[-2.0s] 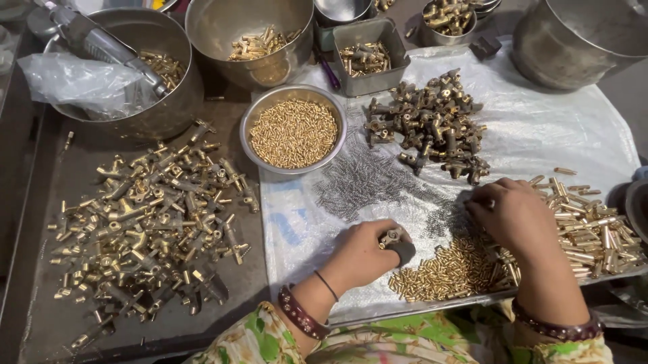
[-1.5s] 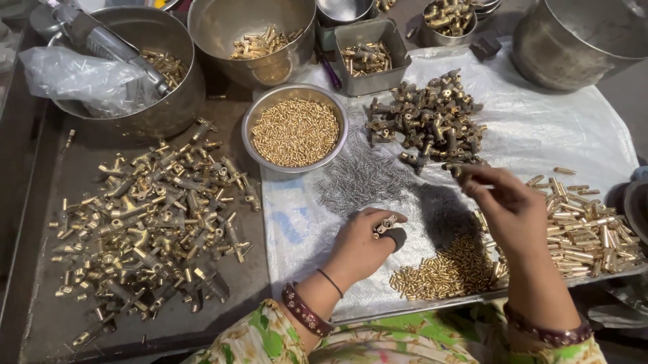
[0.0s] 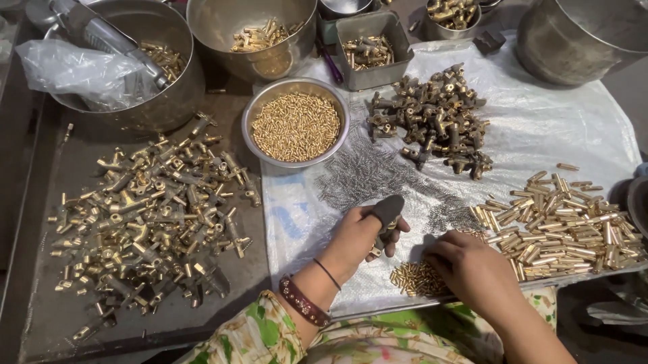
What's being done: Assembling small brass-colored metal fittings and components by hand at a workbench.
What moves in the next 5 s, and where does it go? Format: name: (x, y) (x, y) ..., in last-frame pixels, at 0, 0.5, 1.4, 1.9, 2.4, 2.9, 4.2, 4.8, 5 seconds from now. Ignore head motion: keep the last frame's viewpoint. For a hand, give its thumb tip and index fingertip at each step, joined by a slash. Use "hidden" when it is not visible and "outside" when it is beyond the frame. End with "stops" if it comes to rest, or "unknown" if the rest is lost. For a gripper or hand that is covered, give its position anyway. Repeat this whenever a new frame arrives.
brass valve body fitting: (383, 239) (378, 232) (377, 244) (379, 257) (366, 236) hidden hidden hidden hidden
brass valve body fitting: (459, 163) (459, 163) (459, 163) (454, 163) (383, 205) (384, 214) (390, 218) (398, 234) (398, 236)
long brass spindle: hidden hidden hidden hidden hidden hidden (484, 209) (410, 224) (409, 229)
left hand: (392, 210)/(405, 230) (382, 200)/(395, 228) (385, 209)/(397, 224) (399, 230)/(407, 236) (373, 196)/(387, 193) (394, 223)/(396, 202) (396, 231)/(406, 220) (401, 249)/(410, 225) (407, 248)/(411, 227)
right hand: (430, 261)/(428, 247) (423, 265)/(425, 252) (404, 233)/(407, 222) (467, 162)/(468, 153) (413, 207)/(412, 195) (424, 213)/(421, 203) (496, 216)/(498, 203) (426, 219)/(422, 208) (425, 222)/(421, 212)

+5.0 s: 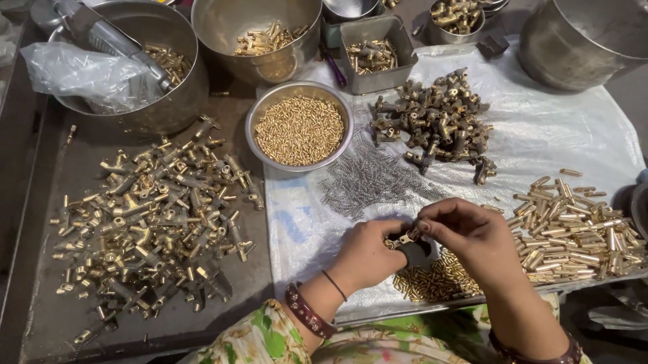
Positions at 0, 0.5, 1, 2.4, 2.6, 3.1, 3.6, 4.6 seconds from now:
brass valve body fitting: (401, 241) (402, 242) (389, 238) (385, 239) (386, 244) hidden hidden hidden
brass valve body fitting: (484, 170) (484, 170) (484, 170) (484, 170) (484, 170) (484, 170) (480, 175) (351, 252)
left hand: (411, 253)/(414, 232) (412, 253)/(417, 238) (395, 214)/(406, 234) (388, 205)/(400, 229) (391, 211)/(404, 229) (313, 218)/(329, 197) (196, 229)/(168, 180) (367, 259)/(376, 246)
right hand: (429, 227)/(425, 217) (426, 237)/(420, 223) (463, 231)/(457, 216) (408, 237)/(407, 222) (407, 239)/(409, 227) (484, 164)/(493, 156) (471, 180)/(487, 167) (408, 215)/(405, 195)

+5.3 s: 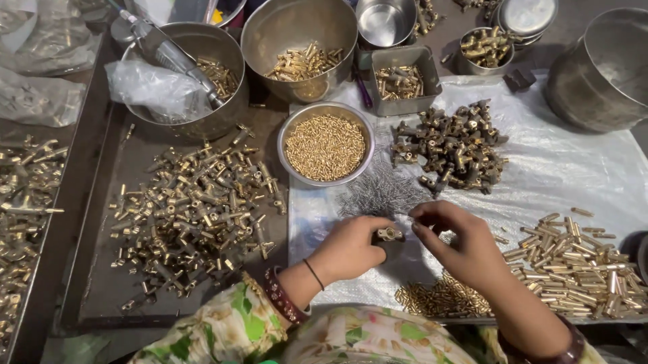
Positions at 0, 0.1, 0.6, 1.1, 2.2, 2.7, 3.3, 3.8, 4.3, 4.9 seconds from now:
brass valve body fitting: (388, 235) (396, 242) (400, 274) (400, 248) (404, 253) (405, 267) (431, 300) (380, 246) (368, 237) (366, 239)
left hand: (387, 252)/(397, 235) (395, 261)/(404, 246) (396, 289)/(406, 280) (398, 266)/(418, 252) (399, 275)/(409, 265) (405, 258)/(408, 271) (421, 283)/(429, 294) (376, 218)/(389, 248) (366, 215)/(375, 244) (366, 212)/(375, 241)
right hand: (417, 233)/(416, 218) (425, 244)/(422, 231) (411, 275)/(412, 269) (491, 237)/(492, 225) (419, 253)/(421, 242) (425, 265)/(422, 251) (454, 300)/(445, 298) (470, 227)/(465, 213) (426, 258)/(420, 242) (397, 240)/(393, 226)

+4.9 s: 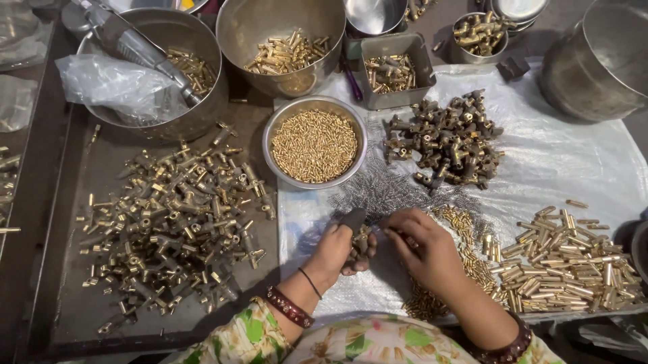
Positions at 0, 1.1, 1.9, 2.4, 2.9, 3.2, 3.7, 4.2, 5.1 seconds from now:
brass valve body fitting: hidden (396, 203) (375, 242) (377, 237) (376, 231) (376, 236) (377, 244) (377, 233) (378, 248)
left hand: (358, 210)/(368, 240) (378, 249)/(384, 226) (376, 258)/(394, 250) (383, 251)/(389, 242) (373, 247)/(385, 243) (375, 252)/(389, 235) (373, 258)/(386, 240) (374, 251)/(398, 234) (382, 264)/(391, 253)
right hand: (391, 240)/(386, 226) (417, 201)/(421, 192) (442, 220)/(440, 211) (401, 244)/(394, 236) (401, 245)/(397, 233) (405, 243)/(398, 232) (400, 255)/(394, 242) (428, 259)/(432, 239) (398, 247)/(390, 233)

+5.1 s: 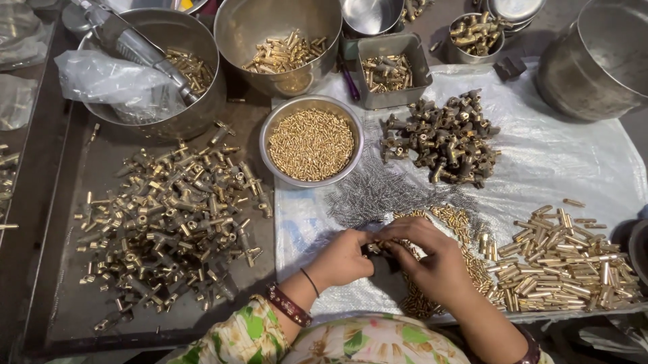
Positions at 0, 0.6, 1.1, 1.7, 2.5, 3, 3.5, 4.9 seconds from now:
brass valve body fitting: (375, 248) (358, 236) (349, 228) (370, 253) (364, 243) (363, 242) (361, 241) (355, 253)
left hand: (379, 264)/(387, 254) (360, 205)/(370, 236) (341, 197)/(360, 225) (377, 228)/(387, 244) (366, 212)/(380, 241) (363, 214)/(374, 231) (362, 211)/(374, 234) (369, 219)/(389, 223)
right hand: (393, 246)/(386, 233) (381, 263)/(380, 249) (366, 285)/(364, 275) (386, 246)/(382, 239) (402, 235)/(395, 219) (381, 245)/(380, 233) (385, 242)/(384, 229) (423, 217)/(423, 198)

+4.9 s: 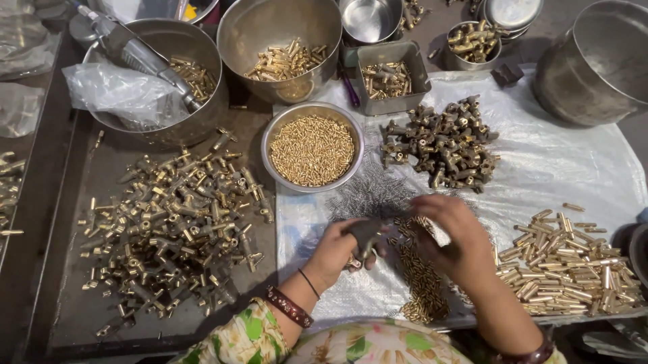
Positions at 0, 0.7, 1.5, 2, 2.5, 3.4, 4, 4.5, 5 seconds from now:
brass valve body fitting: (399, 213) (370, 226) (374, 244) (372, 240) (382, 243) (383, 250) (380, 252) (371, 253) (362, 247)
long brass spindle: hidden hidden hidden hidden (498, 241) (406, 242) (389, 249) hidden hidden
left hand: (368, 227)/(388, 231) (376, 239)/(383, 221) (378, 258)/(390, 243) (376, 256)/(394, 243) (392, 258)/(403, 246) (392, 266)/(400, 258) (386, 268)/(391, 265) (375, 234)/(389, 248) (364, 222)/(378, 238)
right hand: (422, 224)/(421, 206) (396, 234)/(398, 220) (400, 245)/(397, 233) (472, 230)/(478, 226) (479, 242)/(488, 229) (421, 245)/(414, 232) (395, 251)/(391, 240) (407, 267)/(403, 253) (396, 251)/(393, 241)

